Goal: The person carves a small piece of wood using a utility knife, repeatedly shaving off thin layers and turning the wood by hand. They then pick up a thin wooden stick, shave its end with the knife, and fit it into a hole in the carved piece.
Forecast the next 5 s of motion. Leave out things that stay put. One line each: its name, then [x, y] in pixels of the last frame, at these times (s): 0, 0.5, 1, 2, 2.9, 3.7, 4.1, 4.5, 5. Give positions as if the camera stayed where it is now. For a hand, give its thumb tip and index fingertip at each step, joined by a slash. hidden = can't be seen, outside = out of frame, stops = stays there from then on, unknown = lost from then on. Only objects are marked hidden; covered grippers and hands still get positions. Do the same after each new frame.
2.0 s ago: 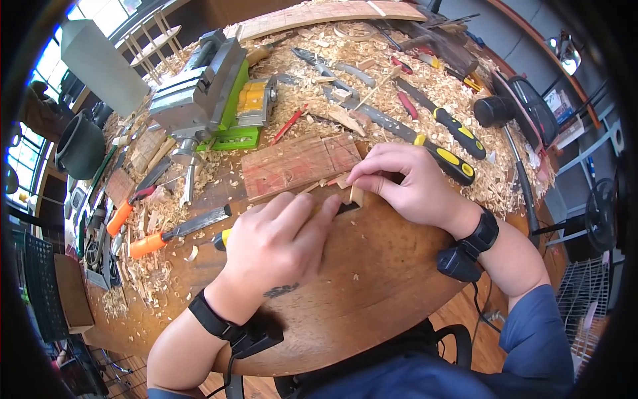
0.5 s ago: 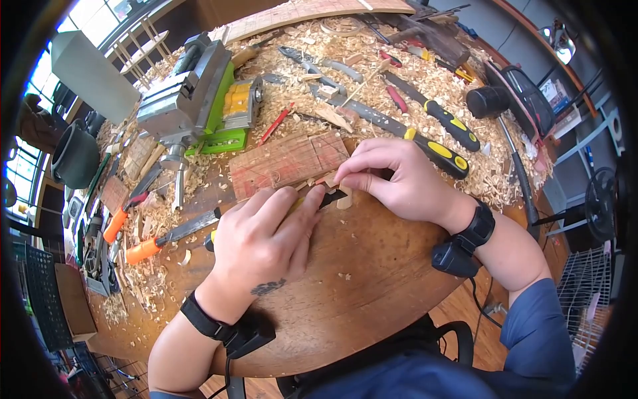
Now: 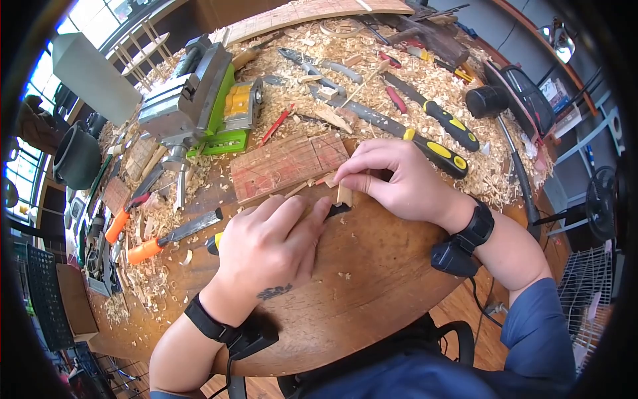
left hand: [309, 229]/[325, 199] [306, 227]/[323, 198] [308, 226]/[327, 195] [310, 227]/[328, 197] [317, 223]/[329, 203] [307, 229]/[325, 197] [304, 220]/[318, 187] [304, 222]/[322, 189] [310, 222]/[323, 190]

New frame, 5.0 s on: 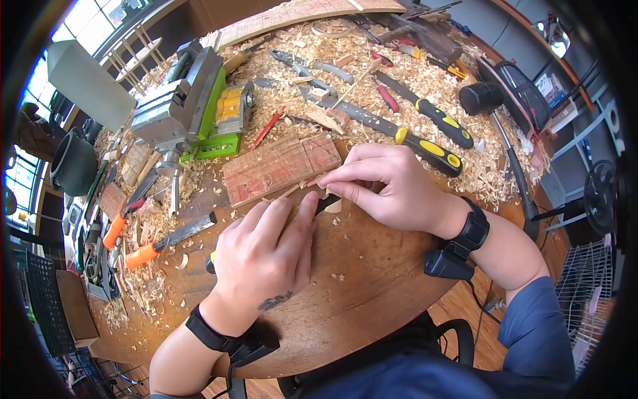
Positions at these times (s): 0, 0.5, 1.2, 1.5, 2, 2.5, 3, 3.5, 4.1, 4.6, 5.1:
yellow and black utility knife: [292, 216] [296, 219] [297, 215] [298, 222] [298, 218] [301, 219] [302, 221] [302, 220] [301, 223] [300, 222] [278, 218]
left hand: [302, 224]/[314, 192] [302, 231]/[317, 200] [300, 230]/[315, 196] [300, 235]/[315, 203] [299, 231]/[315, 200] [301, 231]/[318, 200] [304, 232]/[318, 204] [303, 232]/[321, 202] [303, 233]/[319, 204] [307, 227]/[316, 207] [291, 222]/[300, 194]

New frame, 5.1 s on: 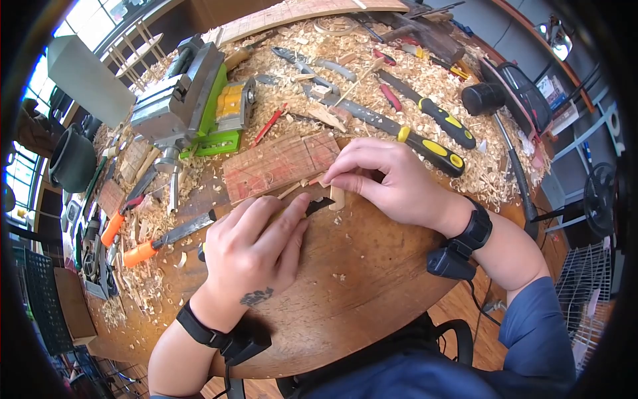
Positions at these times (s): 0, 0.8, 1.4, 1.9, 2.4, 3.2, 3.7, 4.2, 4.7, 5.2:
yellow and black utility knife: [279, 216] [278, 211] [292, 219] [288, 214] [285, 215] [282, 211] [287, 214] [285, 215] stops
left hand: [292, 221]/[302, 192] [292, 220]/[305, 191] [298, 230]/[313, 205] [297, 228]/[315, 197] [297, 227]/[313, 198] [294, 223]/[309, 191] [297, 224]/[310, 195] [295, 229]/[311, 202] [295, 228]/[311, 200] [292, 221]/[308, 191]

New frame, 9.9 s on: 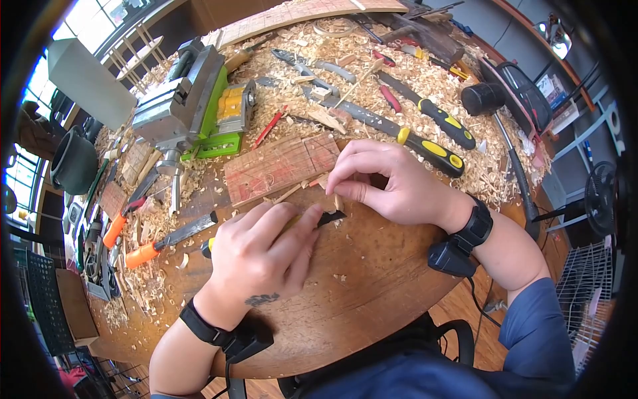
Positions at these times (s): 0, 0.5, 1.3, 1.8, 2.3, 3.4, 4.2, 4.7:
yellow and black utility knife: [290, 224] [291, 217] [291, 218] [291, 217] [291, 217] [290, 217] [280, 215] [267, 211]
small carved wood piece: [338, 202] [330, 199] [329, 200] [327, 197] [329, 198] [335, 197] [347, 167] [364, 142]
right hand: [338, 193]/[331, 191] [338, 193]/[332, 192] [339, 196]/[333, 191] [341, 194]/[336, 191] [340, 194]/[330, 190] [339, 192]/[329, 190] [350, 152]/[342, 153] [368, 127]/[358, 113]

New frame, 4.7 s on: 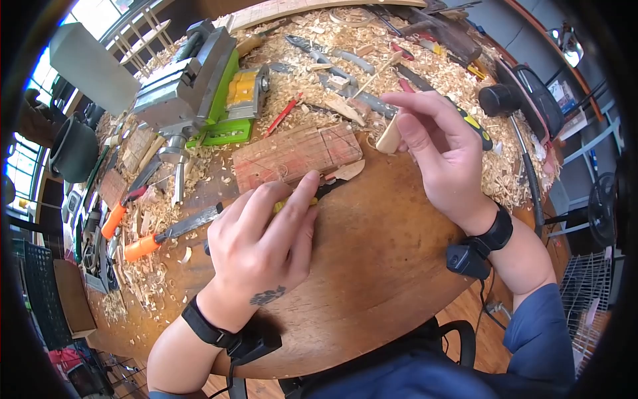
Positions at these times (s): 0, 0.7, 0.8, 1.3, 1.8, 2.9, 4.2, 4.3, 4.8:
yellow and black utility knife: [281, 205] [265, 206] [271, 206] [280, 219] [266, 225] [262, 224] [273, 222] stops
small carved wood piece: [390, 136] [352, 191] [358, 199] [361, 210] [363, 219] [356, 208] [349, 211] stops
thin wooden stick: [304, 185] [304, 185] [304, 185] [304, 185] [296, 192] [295, 206] [297, 211] stops
left hand: [294, 212]/[311, 174] [275, 223]/[293, 172] [276, 225]/[298, 174] [290, 227]/[290, 203] [290, 236]/[296, 198] [288, 232]/[291, 195] [288, 233]/[290, 195] [287, 231]/[290, 192] [285, 220]/[290, 179]
right hand: [394, 121]/[384, 105] [374, 186]/[358, 176] [378, 189]/[355, 176] [389, 170]/[368, 171] [372, 237]/[357, 212] [367, 216]/[360, 196] [361, 211]/[342, 198] [360, 210]/[343, 199] [360, 207]/[344, 193]

